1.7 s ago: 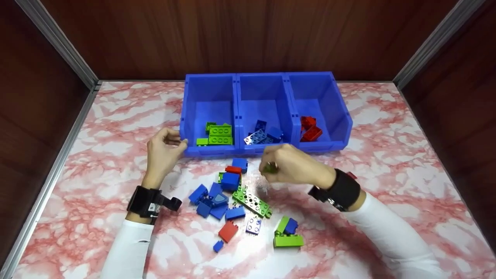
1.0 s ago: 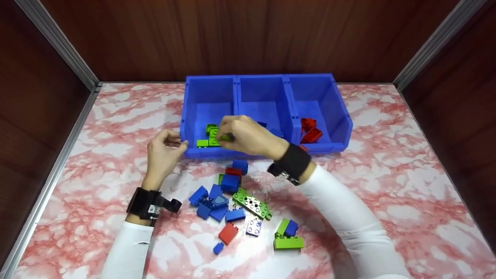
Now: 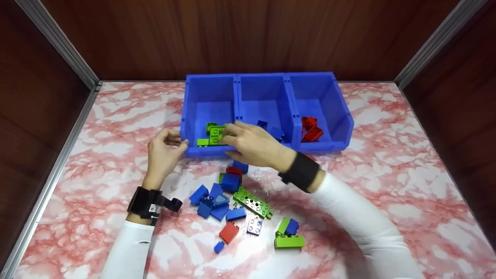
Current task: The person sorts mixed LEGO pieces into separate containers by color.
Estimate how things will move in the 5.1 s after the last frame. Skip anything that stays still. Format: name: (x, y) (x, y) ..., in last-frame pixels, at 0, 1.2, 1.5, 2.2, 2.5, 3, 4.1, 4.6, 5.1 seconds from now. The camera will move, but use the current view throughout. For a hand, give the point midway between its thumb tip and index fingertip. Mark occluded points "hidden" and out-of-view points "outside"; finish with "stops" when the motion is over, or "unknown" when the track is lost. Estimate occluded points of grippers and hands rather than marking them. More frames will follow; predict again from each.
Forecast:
lime green brick: (283, 226) (284, 225) (284, 219) (290, 190) (288, 193) (285, 192) (211, 133) (199, 132) (200, 134)
right hand: (227, 147) (283, 232) (281, 225) (286, 194) (282, 194) (286, 194) (214, 132) (203, 130) (203, 129)

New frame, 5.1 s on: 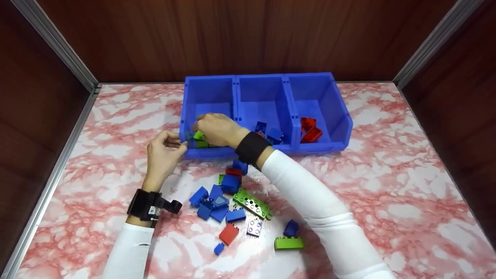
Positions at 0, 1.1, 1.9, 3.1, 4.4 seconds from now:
small blue brick: (291, 229) (291, 229) (293, 227) (287, 168) hidden
right hand: (202, 131) (276, 190) (291, 231) (283, 172) (272, 134)

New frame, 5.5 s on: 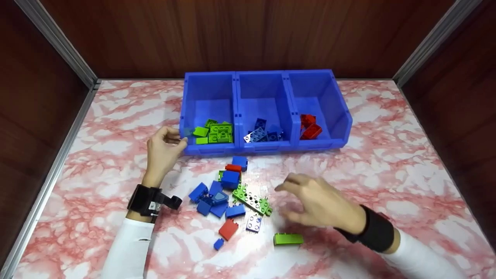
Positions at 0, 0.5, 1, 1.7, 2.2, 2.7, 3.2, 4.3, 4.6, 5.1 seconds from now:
long green brick: (288, 239) (288, 239) (284, 233) (268, 189) (232, 148) (213, 120) (212, 125) (219, 123) stops
right hand: (283, 199) (277, 232) (283, 233) (267, 190) (230, 147) (213, 117) (215, 119) (236, 131) (245, 160) (248, 192)

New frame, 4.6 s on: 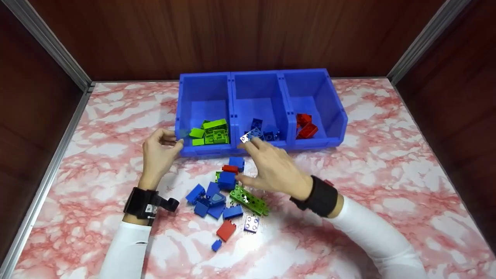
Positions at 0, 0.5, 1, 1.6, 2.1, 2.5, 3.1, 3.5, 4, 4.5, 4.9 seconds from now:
long flat green plate: (250, 201) (245, 197) (244, 196) (253, 191) (245, 161) (217, 132) (196, 127) (192, 127) (195, 129) (205, 133) (205, 133)
right hand: (241, 161) (245, 192) (250, 198) (260, 194) (249, 161) (224, 132) (203, 127) (204, 126) (203, 124) (227, 105) (285, 102)

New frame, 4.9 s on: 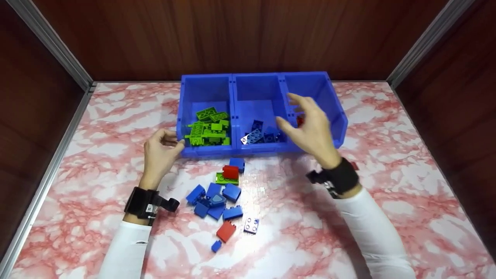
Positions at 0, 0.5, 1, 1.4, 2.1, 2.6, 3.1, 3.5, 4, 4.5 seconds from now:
red brick: (231, 172) (231, 172) (231, 172) (231, 172) (231, 172) (231, 172) (234, 173) (235, 170) (254, 164) (295, 156)
left hand: (185, 136) (186, 136) (184, 137) (185, 137) (188, 139) (232, 161) (244, 170) (240, 170) (261, 166) (302, 157)
right hand: (286, 104) (344, 109) (348, 123) stops

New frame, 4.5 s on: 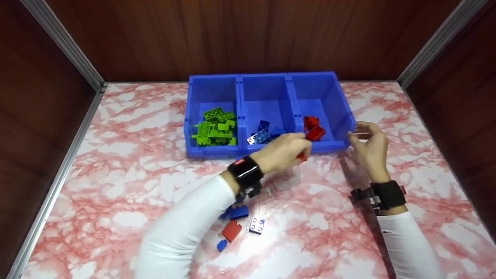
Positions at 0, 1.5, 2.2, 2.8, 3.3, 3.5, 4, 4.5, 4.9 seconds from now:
red brick: (301, 157) hidden (329, 131) stops
square blue brick: (245, 165) (245, 165) (245, 165) (248, 167) (260, 172) (266, 174) (274, 181) (279, 176) (283, 172)
left hand: (308, 158) (327, 135) (263, 156) (253, 162) (263, 165) (269, 168) (278, 176) (279, 178) (284, 169)

